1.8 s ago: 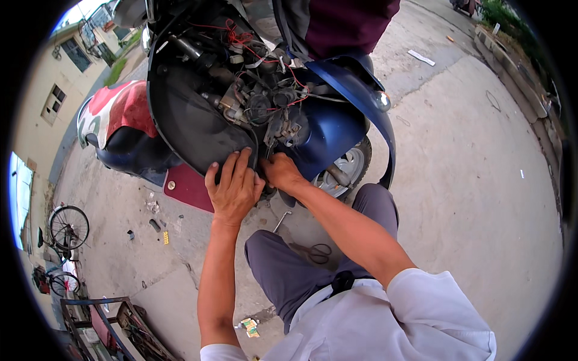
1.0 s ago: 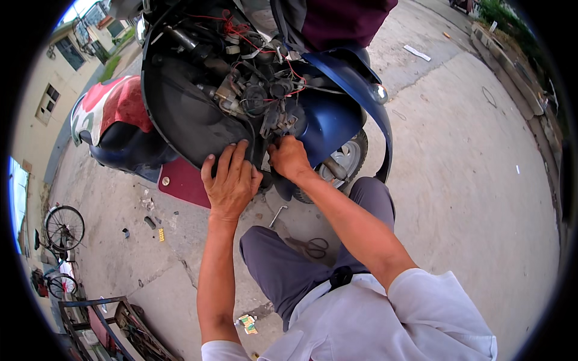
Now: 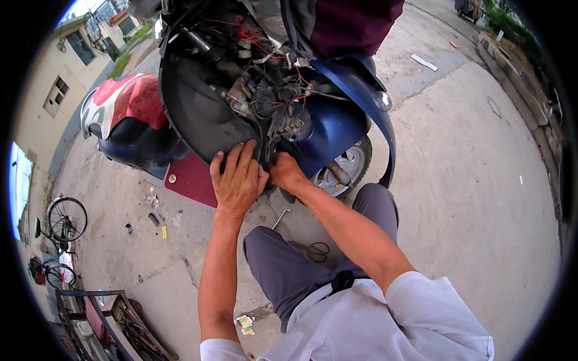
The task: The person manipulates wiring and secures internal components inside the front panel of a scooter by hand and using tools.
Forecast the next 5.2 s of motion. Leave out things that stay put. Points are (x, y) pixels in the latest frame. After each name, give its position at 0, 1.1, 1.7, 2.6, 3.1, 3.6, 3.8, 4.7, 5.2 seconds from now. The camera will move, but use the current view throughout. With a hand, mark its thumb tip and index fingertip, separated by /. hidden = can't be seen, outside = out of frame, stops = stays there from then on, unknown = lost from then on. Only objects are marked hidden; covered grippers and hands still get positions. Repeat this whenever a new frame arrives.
right hand: (267, 164)/(270, 165) (290, 133)/(295, 137) (274, 161)/(278, 164) (284, 152)/(284, 153) (283, 153)/(284, 156) (261, 155)/(266, 157) (265, 161)/(269, 164) (281, 147)/(286, 153) (271, 154)/(278, 163)

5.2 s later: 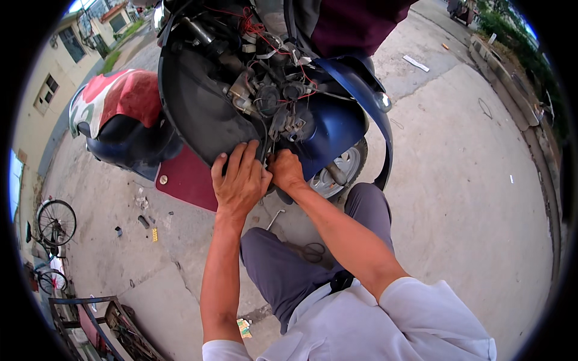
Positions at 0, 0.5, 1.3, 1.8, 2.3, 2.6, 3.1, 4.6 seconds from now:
small silver open-end wrench: (272, 151) (269, 155) (267, 150) (267, 147) (270, 157) (270, 171) (274, 192) (277, 152)
left hand: (257, 166)/(253, 167) (255, 166)/(251, 167) (256, 166)/(252, 167) (253, 166)/(250, 167) (251, 167)/(246, 172) (243, 170)/(238, 175) (237, 171)/(232, 177) (262, 167)/(257, 167)
right hand: (268, 154)/(274, 163) (267, 164)/(269, 167) (278, 147)/(283, 153) (258, 154)/(264, 161) (267, 176)/(267, 180) (275, 190)/(275, 194) (285, 203)/(281, 206) (273, 161)/(279, 166)

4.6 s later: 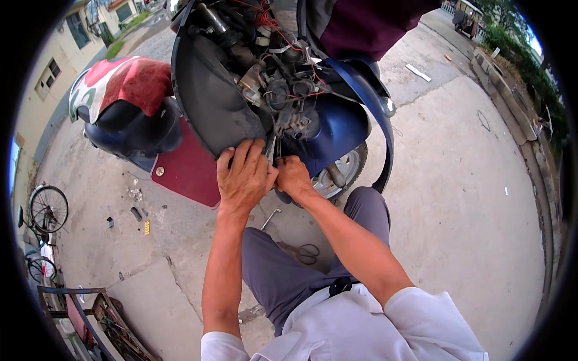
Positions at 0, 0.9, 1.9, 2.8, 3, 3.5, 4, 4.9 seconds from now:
small silver open-end wrench: (278, 150) (293, 150) (285, 148) (278, 156) (288, 151) (283, 149) stops
right hand: (273, 159)/(279, 164) (298, 144)/(291, 158) (284, 153)/(284, 159) (283, 165)/(282, 170) (293, 154)/(290, 165) (293, 137)/(299, 144) (277, 149)/(278, 159) (277, 156)/(277, 161)

